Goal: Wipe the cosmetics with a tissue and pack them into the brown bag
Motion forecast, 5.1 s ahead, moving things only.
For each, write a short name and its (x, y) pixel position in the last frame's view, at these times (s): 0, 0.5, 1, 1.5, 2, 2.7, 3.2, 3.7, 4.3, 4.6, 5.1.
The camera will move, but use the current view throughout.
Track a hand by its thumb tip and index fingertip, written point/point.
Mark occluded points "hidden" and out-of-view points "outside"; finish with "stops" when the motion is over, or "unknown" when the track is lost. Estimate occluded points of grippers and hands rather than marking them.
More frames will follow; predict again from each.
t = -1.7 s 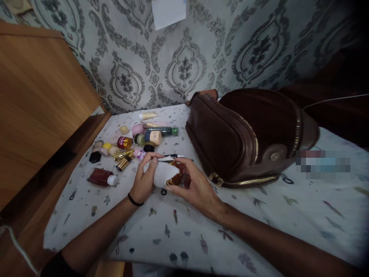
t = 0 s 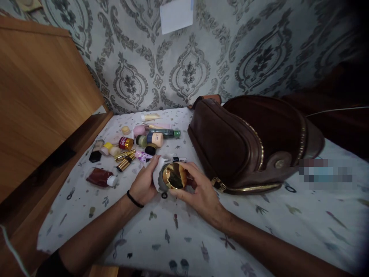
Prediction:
white tissue: (158, 173) (161, 182) (162, 193) (172, 177) (177, 195) (176, 190) (166, 180) (161, 182) (160, 187) (162, 189) (165, 195)
gray jar with gold lid: (172, 177) (177, 182) (181, 178) (182, 179) (186, 182) (187, 179) (180, 180) (179, 179) (182, 174) (181, 174) (184, 177)
left hand: (162, 153)/(164, 158) (166, 158)/(181, 175) (171, 168)/(171, 173) (179, 180)/(180, 160) (183, 193)/(194, 194) (177, 200)/(192, 191) (184, 190)/(175, 170) (175, 184)/(170, 168) (176, 180)/(170, 175) (176, 181)/(162, 188) (170, 178)/(163, 171)
right hand: (167, 188)/(172, 165) (163, 200)/(168, 163) (169, 189)/(174, 161) (173, 189)/(174, 170) (171, 194)/(170, 178) (171, 189)/(173, 170) (179, 190)/(175, 171) (173, 190)/(172, 163) (174, 184)/(179, 162) (174, 185)/(180, 163) (172, 197)/(177, 164)

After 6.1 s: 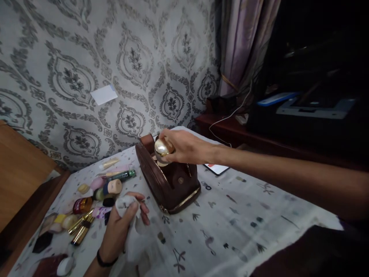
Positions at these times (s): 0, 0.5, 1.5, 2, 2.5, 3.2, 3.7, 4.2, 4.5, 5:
white tissue: (130, 213) (138, 241) (140, 244) (140, 245) (138, 244) (132, 240) (128, 231) (100, 221) (66, 223) (95, 217)
black tube with silver tip: (108, 217) (108, 217) (108, 217) (108, 217) (108, 217) (108, 217) (108, 217) (108, 217) (116, 208) (116, 208)
left hand: (138, 197)/(141, 197) (142, 216)/(145, 220) (146, 221)/(149, 224) (146, 222)/(149, 226) (146, 222)/(149, 224) (140, 221)/(144, 223) (134, 216)/(136, 221) (96, 203)/(96, 216) (61, 208)/(65, 219) (95, 211)/(98, 212)
right hand: (165, 158)/(161, 143) (176, 172)/(170, 167) (175, 175)/(168, 169) (164, 166)/(167, 162) unknown

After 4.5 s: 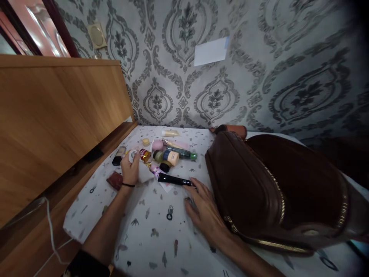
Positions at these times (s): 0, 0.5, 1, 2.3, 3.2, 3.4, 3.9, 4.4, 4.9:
white tissue: (137, 164) (159, 176) (181, 206) (131, 159) (193, 181) (206, 200) (163, 186) (189, 208) (181, 217)
clear jar with pink lid: hidden hidden hidden hidden hidden hidden (201, 197) (197, 199) (197, 206)
black tube with silver tip: (176, 181) (177, 182) (178, 182) (174, 182) hidden hidden (164, 180) stops
left hand: (138, 151)/(137, 160) (162, 172)/(162, 174) (184, 201)/(181, 203) (139, 150)/(143, 144) (190, 190)/(198, 160) (199, 201)/(219, 179) (163, 184)/(172, 177) (193, 206)/(191, 189) (193, 180)/(194, 181)
right hand: (188, 198)/(182, 187) (193, 196)/(184, 193) (193, 195)/(184, 186) (192, 199)/(185, 194) (203, 185)/(192, 178) (211, 185)/(201, 183) (211, 201)/(199, 181) (187, 219)/(191, 186) (187, 220)/(191, 186)

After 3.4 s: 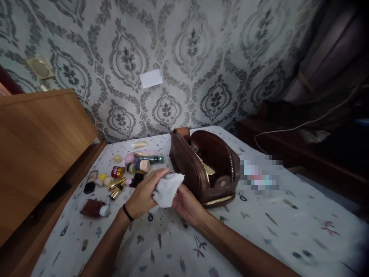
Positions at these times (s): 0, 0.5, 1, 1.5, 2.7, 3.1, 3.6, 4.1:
white tissue: (168, 189) (138, 192) (157, 200) (154, 210) (150, 211) (153, 219) stops
clear jar with pink lid: hidden (163, 188) (162, 191) (164, 197) (158, 191) stops
left hand: (165, 192)/(171, 170) (137, 191)/(144, 182) (160, 197)/(156, 185) (156, 177)/(160, 179) (151, 182)/(161, 176) (159, 194)/(160, 175) (153, 185)/(160, 174) (147, 179)/(161, 177)
right hand: (170, 177)/(164, 178) (168, 188)/(161, 177) (158, 210)/(158, 183) (160, 211)/(158, 183) (156, 207)/(160, 184) (157, 207)/(159, 179) (156, 203)/(161, 179) (155, 209)/(159, 181)

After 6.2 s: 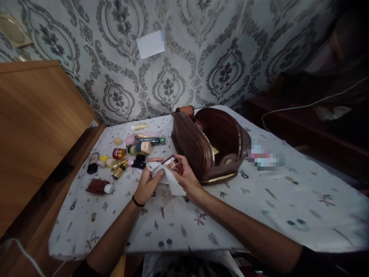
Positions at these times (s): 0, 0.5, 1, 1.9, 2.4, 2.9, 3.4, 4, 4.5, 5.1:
white tissue: (168, 178) (167, 176) (154, 165) (153, 171) (151, 170) (148, 168) (149, 169) (148, 168) (145, 167) (144, 162)
clear jar with pink lid: (172, 164) (170, 165) (166, 165) (164, 165) (164, 165) (161, 174) (164, 170) (165, 166) (163, 168) (160, 167)
left hand: (163, 169)/(163, 162) (162, 169)/(161, 163) (151, 160)/(154, 159) (155, 166)/(156, 167) (150, 162)/(152, 161) (149, 160)/(151, 162) (151, 163)/(153, 162) (149, 160)/(150, 160) (149, 159)/(149, 159) (148, 159)/(150, 157)
right hand: (167, 169)/(173, 158) (169, 168)/(173, 158) (172, 163)/(173, 159) (172, 164)/(172, 163) (171, 162)/(167, 163) (167, 167)/(162, 171) (168, 162)/(161, 165) (167, 164)/(162, 168) (162, 173)/(162, 169) (167, 167)/(163, 167)

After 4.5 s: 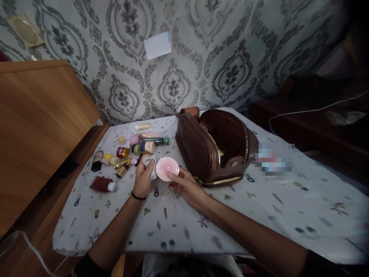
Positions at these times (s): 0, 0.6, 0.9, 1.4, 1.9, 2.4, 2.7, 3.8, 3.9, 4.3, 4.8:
white tissue: (150, 166) (148, 161) (150, 164) (152, 162) (166, 170) (161, 174) (154, 167) (155, 168) (155, 168) (157, 170) (158, 171)
clear jar with pink lid: (167, 168) (164, 167) (165, 165) (166, 167) (170, 168) (171, 165) (167, 168) (161, 173) (162, 173) (163, 180) (165, 174)
left hand: (154, 159)/(154, 159) (153, 159)/(155, 157) (152, 160)/(155, 156) (155, 162)/(157, 156) (163, 176)/(172, 165) (162, 177)/(168, 171) (168, 175)/(160, 154) (171, 182)/(163, 157) (170, 181)/(164, 160) (167, 177)/(167, 164) (169, 181)/(168, 163)
right hand: (167, 173)/(166, 169) (172, 167)/(167, 167) (172, 168)/(171, 167) (168, 172)/(165, 166) (173, 167)/(170, 166) (174, 162)/(166, 165) (171, 165)/(165, 171) (167, 172)/(162, 174) (167, 173)/(164, 170) (166, 176)/(165, 172) (168, 173)/(165, 172)

